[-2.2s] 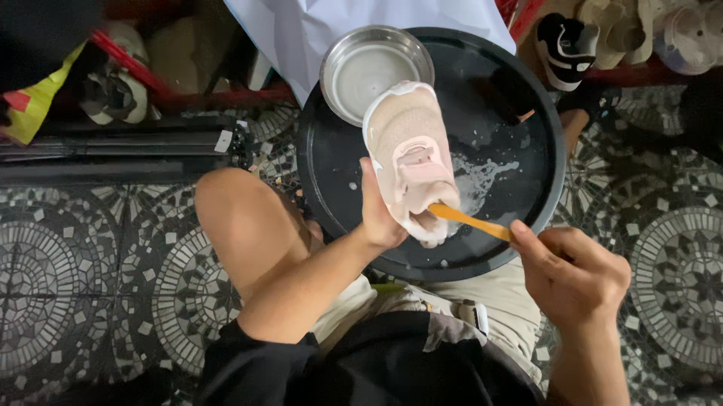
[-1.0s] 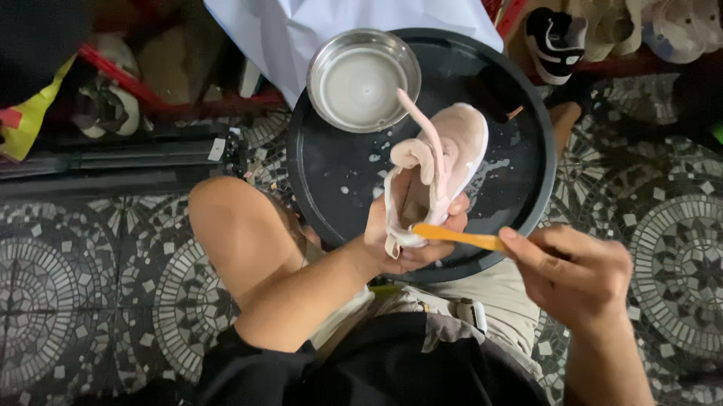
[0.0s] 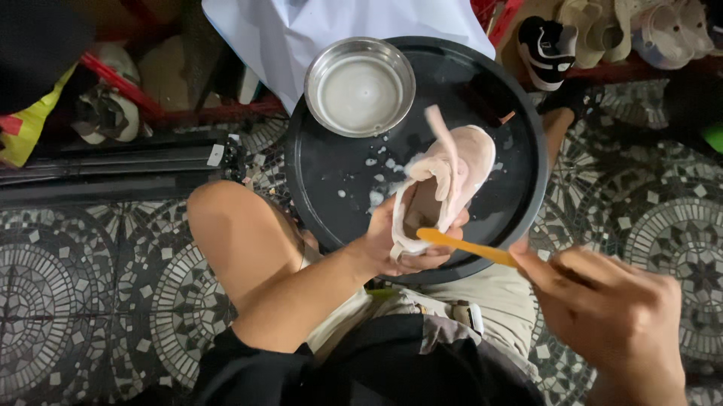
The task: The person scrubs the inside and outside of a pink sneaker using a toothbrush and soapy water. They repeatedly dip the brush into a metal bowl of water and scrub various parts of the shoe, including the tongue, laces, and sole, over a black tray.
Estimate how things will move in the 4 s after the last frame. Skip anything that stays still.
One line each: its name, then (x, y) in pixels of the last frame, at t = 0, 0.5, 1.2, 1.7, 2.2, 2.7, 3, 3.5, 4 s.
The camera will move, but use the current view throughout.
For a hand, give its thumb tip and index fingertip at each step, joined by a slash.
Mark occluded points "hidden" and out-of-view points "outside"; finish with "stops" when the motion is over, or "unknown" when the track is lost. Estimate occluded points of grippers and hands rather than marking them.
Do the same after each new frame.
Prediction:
small pink sneaker: (443, 185) (443, 186) (424, 170) (400, 166) (406, 168) (414, 171) (420, 174) (410, 173) (425, 177)
orange toothbrush: (472, 248) (444, 239) (467, 257) (450, 257) (485, 239) (459, 232) (487, 228) (471, 236) (496, 236)
left hand: (417, 184)/(449, 229) (417, 183)/(464, 226) (379, 169)/(442, 222) (355, 172)/(422, 152) (363, 191)/(444, 209) (388, 176)/(457, 212) (384, 174)/(454, 214) (403, 185)/(461, 217) (392, 184)/(462, 223)
right hand: (540, 245)/(516, 245) (516, 248)/(485, 238) (526, 263)/(502, 258) (505, 263)/(493, 259) (526, 237)/(516, 242) (504, 234)/(498, 241) (530, 225)/(519, 233) (516, 239)/(512, 242) (547, 231)/(536, 240)

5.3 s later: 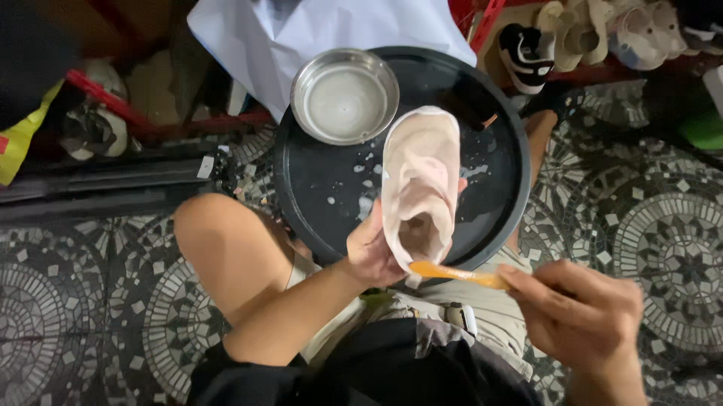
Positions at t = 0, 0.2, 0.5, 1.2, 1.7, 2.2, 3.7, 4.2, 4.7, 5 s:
small pink sneaker: (421, 187) (412, 207) (413, 218) (385, 199) (390, 196) (405, 202) (419, 170) (416, 169) (407, 167) (406, 166)
orange toothbrush: (463, 275) (477, 278) (484, 285) (449, 275) (442, 271) (452, 276) (449, 246) (449, 240) (462, 225) (464, 235)
left hand: (381, 198)/(444, 175) (380, 215)/(429, 207) (367, 222)/(414, 179) (371, 216)/(418, 183) (373, 218)/(419, 193) (378, 214)/(423, 199) (375, 183)/(424, 201) (369, 180)/(423, 193) (365, 183)/(422, 185) (364, 182)/(419, 181)
right hand: (515, 274)/(503, 270) (512, 283)/(502, 281) (506, 301)/(493, 290) (477, 310)/(458, 278) (469, 309)/(453, 277) (471, 301)/(458, 270) (502, 279)/(477, 253) (481, 254)/(484, 245) (489, 245)/(496, 232) (490, 248)/(503, 258)

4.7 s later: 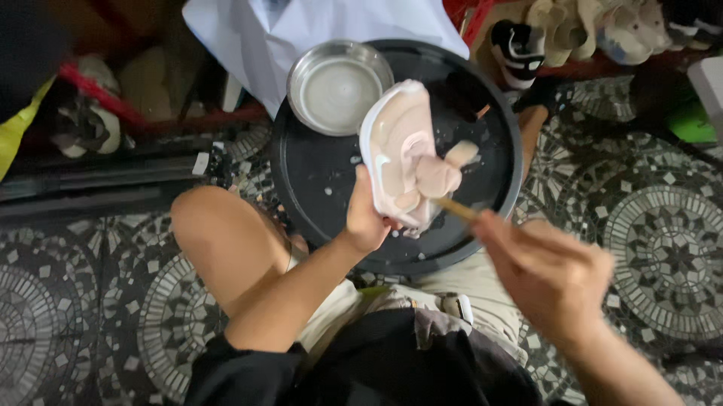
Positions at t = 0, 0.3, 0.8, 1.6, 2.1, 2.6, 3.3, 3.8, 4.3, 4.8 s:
small pink sneaker: (402, 156) (402, 155) (391, 158) (349, 150) (380, 175) (401, 173) (337, 132) (334, 137) (344, 148) (336, 147)
orange toothbrush: (456, 209) (459, 219) (461, 214) (445, 228) (439, 252) (443, 253) (504, 203) (472, 200) (354, 215) (379, 228)
left hand: (361, 171)/(417, 174) (361, 171)/(414, 170) (348, 179)/(399, 153) (319, 181)/(364, 158) (340, 189)/(389, 158) (361, 198)/(408, 185) (346, 185)/(357, 192) (357, 222)/(361, 217) (377, 236)/(375, 225) (302, 165)/(379, 174)
right hand: (483, 227)/(489, 214) (484, 230)/(496, 240) (481, 229)/(489, 222) (471, 261)/(477, 237) (457, 277)/(452, 251) (462, 276)/(450, 257) (520, 235)/(506, 220) (488, 233)/(488, 211) (392, 254)/(383, 228) (413, 264)/(404, 237)

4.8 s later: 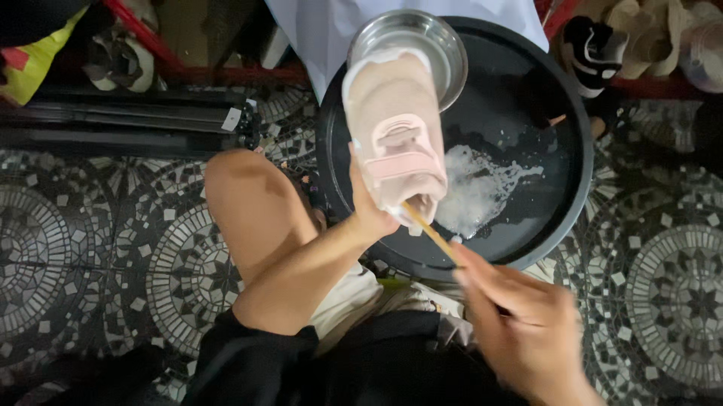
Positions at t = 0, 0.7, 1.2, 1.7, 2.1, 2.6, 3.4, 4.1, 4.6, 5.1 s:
small pink sneaker: (395, 135) (343, 78) (306, 173) (350, 189) (397, 202) (417, 203) (429, 176) (434, 189) (440, 190) (438, 195)
orange toothbrush: (433, 235) (463, 90) (438, 80) (478, 71) (461, 206) (465, 203) (446, 193) (444, 210) (447, 211) (456, 229)
left hand: (354, 148)/(437, 173) (311, 125)/(392, 122) (323, 172)/(339, 127) (361, 215)/(346, 170) (401, 204)/(370, 172) (411, 191)/(372, 178) (381, 153)/(433, 127) (379, 172)/(431, 141) (388, 171)/(443, 147) (386, 171)/(442, 146)
right hand: (463, 281)/(460, 251) (490, 111)/(483, 97) (456, 101)/(450, 92) (514, 123)/(505, 93) (509, 263)/(500, 218) (465, 265)/(501, 221) (471, 243)/(482, 214) (481, 256)/(478, 228) (476, 263)/(475, 231) (496, 279)/(485, 248)

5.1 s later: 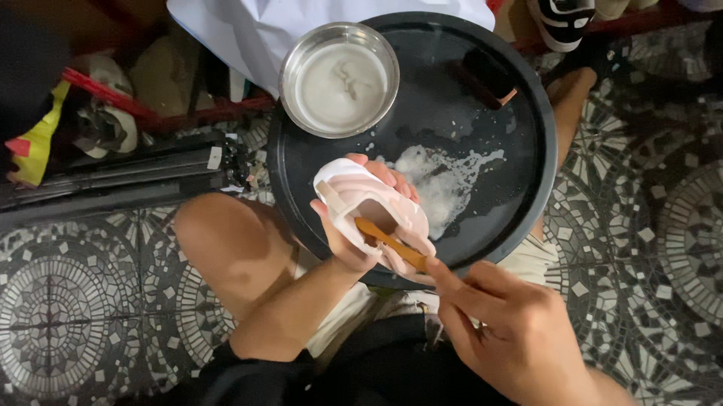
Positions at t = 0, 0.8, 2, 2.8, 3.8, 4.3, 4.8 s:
small pink sneaker: (373, 214) (373, 216) (374, 213) (369, 219) (376, 223) (383, 230) (358, 235)
orange toothbrush: (396, 246) (403, 227) (404, 225) (385, 247) (395, 251) (396, 257) (383, 277)
left hand: (315, 202)/(366, 164) (312, 211)/(362, 171) (312, 209)/(368, 170) (308, 208)/(365, 169) (314, 210)/(371, 171) (317, 222)/(372, 183) (290, 241)/(339, 197)
right hand: (447, 290)/(426, 262) (438, 276)/(426, 251) (437, 262)/(424, 240) (430, 290)/(418, 265) (447, 294)/(429, 271) (437, 305)/(421, 276) (433, 322)/(415, 290)

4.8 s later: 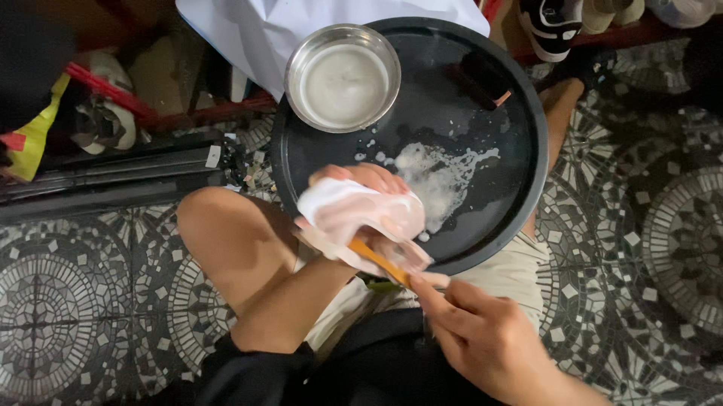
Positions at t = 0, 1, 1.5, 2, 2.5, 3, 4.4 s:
small pink sneaker: (361, 220) (360, 229) (360, 227) (371, 209) (384, 208) (377, 191) (400, 182)
orange toothbrush: (384, 264) (390, 281) (403, 269) (409, 257) (414, 252) (450, 244) (434, 221)
left hand: (296, 224)/(344, 183) (299, 260)/(335, 203) (302, 255)/(342, 198) (314, 230)/(372, 176) (366, 233)/(372, 172) (328, 201)/(356, 153) (420, 232)/(356, 163)
right hand: (431, 308)/(415, 276) (427, 322)/(414, 289) (437, 312)/(425, 278) (445, 300)/(437, 270) (437, 288)/(432, 257) (473, 281)/(467, 254) (476, 250)/(473, 241)

